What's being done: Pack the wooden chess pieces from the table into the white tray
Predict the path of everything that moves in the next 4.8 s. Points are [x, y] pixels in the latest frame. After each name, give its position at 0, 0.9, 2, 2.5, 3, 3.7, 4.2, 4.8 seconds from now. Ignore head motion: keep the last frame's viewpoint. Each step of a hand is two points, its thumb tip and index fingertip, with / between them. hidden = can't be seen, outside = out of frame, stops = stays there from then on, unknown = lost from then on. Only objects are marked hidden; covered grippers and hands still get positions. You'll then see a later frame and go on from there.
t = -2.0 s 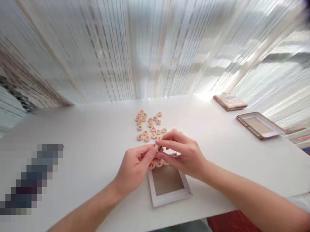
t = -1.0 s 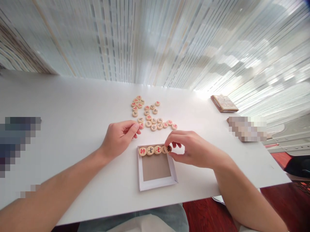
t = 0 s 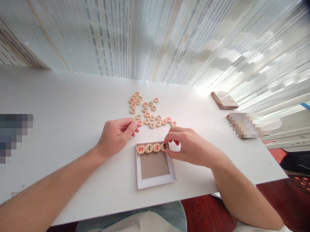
wooden chess piece with red character: [147, 115] [147, 115] [147, 115] [147, 115] [147, 115] [147, 115] [145, 113] [141, 122]
left hand: [137, 123]/[138, 132] [138, 122]/[138, 131] [129, 116]/[131, 120] [131, 119]/[131, 115] [132, 121]/[132, 119] [131, 120]/[132, 118] [130, 120]/[132, 116] [142, 125]/[143, 122]
right hand: [168, 149]/[167, 148] [167, 148]/[166, 147] [178, 116]/[177, 118] [170, 119]/[166, 115] [165, 122]/[160, 119] [170, 116]/[165, 115] [145, 114]/[152, 119] [141, 121]/[141, 122]

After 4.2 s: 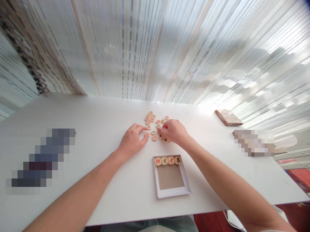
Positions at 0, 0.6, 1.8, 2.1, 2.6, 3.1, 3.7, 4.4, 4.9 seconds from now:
wooden chess piece with red character: [159, 129] [161, 137] [164, 144] [164, 143] [165, 141] [166, 143] [167, 141] [167, 140] [168, 143]
left hand: [147, 135]/[149, 131] [161, 140]/[161, 137] [164, 146]/[168, 143] [165, 144]/[167, 140] [166, 144]/[167, 137] [166, 148]/[173, 139] [169, 144]/[169, 137] [167, 141]/[167, 137] [169, 148]/[169, 142]
right hand: [159, 129]/[165, 134] [162, 136]/[159, 137] [163, 147]/[164, 143] [164, 143]/[162, 140] [165, 144]/[162, 138] [165, 144]/[165, 145] [166, 146]/[163, 140] [167, 145]/[163, 135] [167, 148]/[160, 141]

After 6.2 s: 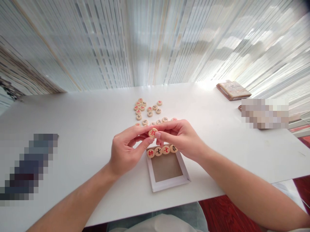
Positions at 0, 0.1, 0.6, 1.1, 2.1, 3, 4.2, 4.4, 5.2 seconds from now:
wooden chess piece with red character: [153, 133] [153, 133] [155, 132] [154, 131] [155, 133] [155, 135] [154, 138] [156, 137] [157, 138]
left hand: [154, 140]/[157, 127] [152, 137]/[156, 127] [153, 137]/[155, 129] [154, 138]/[156, 132] [153, 137]/[155, 134] [154, 139]/[156, 134] [155, 143]/[161, 135] [153, 141]/[160, 132] [152, 142]/[161, 132]
right hand: [151, 138]/[148, 132] [151, 140]/[150, 130] [150, 140]/[154, 132] [149, 141]/[150, 129] [156, 131]/[151, 132] [151, 131]/[150, 148] [151, 135]/[156, 152] [154, 133]/[156, 151] [151, 137]/[153, 151]

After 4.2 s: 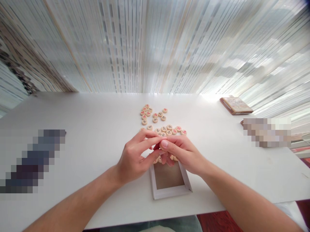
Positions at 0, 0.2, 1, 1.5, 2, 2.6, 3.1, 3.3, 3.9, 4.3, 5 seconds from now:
wooden chess piece with red character: [161, 144] [163, 143] [164, 144] [165, 144] [165, 145] [159, 140] [157, 141] [157, 143] [171, 133] [192, 141] [167, 173]
left hand: [161, 149]/[168, 142] [159, 146]/[168, 138] [158, 147]/[169, 139] [159, 147]/[170, 140] [159, 147]/[170, 140] [157, 138]/[158, 144] [154, 136]/[156, 151] [154, 136]/[155, 151] [147, 133]/[150, 146] [145, 131]/[148, 144] [148, 133]/[150, 146]
right hand: [159, 141]/[161, 157] [162, 139]/[162, 156] [160, 143]/[159, 157] [159, 147]/[161, 157] [159, 146]/[160, 157] [161, 145]/[160, 138] [158, 146]/[158, 141] [156, 149]/[156, 143] [168, 141]/[171, 134] [188, 147]/[193, 141] [170, 178]/[167, 176]

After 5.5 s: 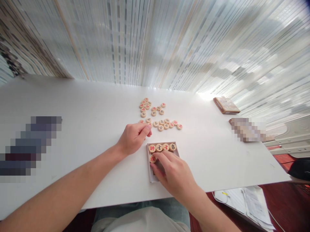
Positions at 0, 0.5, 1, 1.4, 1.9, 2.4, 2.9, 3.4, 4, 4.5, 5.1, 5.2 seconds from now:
wooden chess piece with red character: [175, 122] [175, 122] [175, 122] [175, 122] [175, 122] [175, 122] [175, 122] [177, 120] [162, 126] [159, 129] stops
left hand: [150, 126]/[149, 139] [150, 126]/[150, 139] [151, 127]/[150, 139] [151, 127]/[150, 139] [150, 127]/[150, 139] [134, 114]/[136, 123] [139, 118]/[138, 124] [140, 119]/[140, 125] [155, 130]/[154, 127] [157, 131]/[160, 130] [158, 131]/[164, 126] [158, 133]/[164, 125]
right hand: [155, 162]/[154, 160] [156, 160]/[155, 160] [156, 160]/[155, 159] [156, 159]/[153, 157] [171, 145]/[168, 146] [182, 104]/[180, 109] [177, 117]/[174, 116] [175, 121]/[177, 120] [161, 128]/[160, 123] [156, 136]/[159, 132] [160, 130]/[155, 129] [160, 130]/[155, 127]

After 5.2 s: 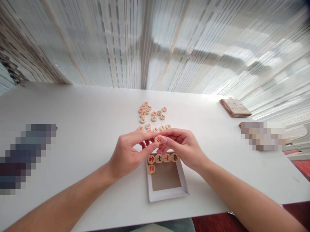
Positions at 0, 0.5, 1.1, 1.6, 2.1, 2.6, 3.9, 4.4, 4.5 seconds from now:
left hand: [157, 143]/[163, 135] [158, 148]/[164, 141] [159, 148]/[163, 142] [156, 145]/[166, 141] [161, 145]/[163, 137] [160, 141]/[161, 134] [159, 138]/[163, 138] [159, 140]/[160, 140] [160, 141]/[160, 141]
right hand: [159, 141]/[154, 136] [155, 155]/[160, 144] [155, 151]/[157, 148] [154, 152]/[160, 148] [157, 148]/[156, 144] [158, 145]/[160, 137] [157, 147]/[153, 139] [160, 144]/[157, 140] [162, 144]/[158, 143]

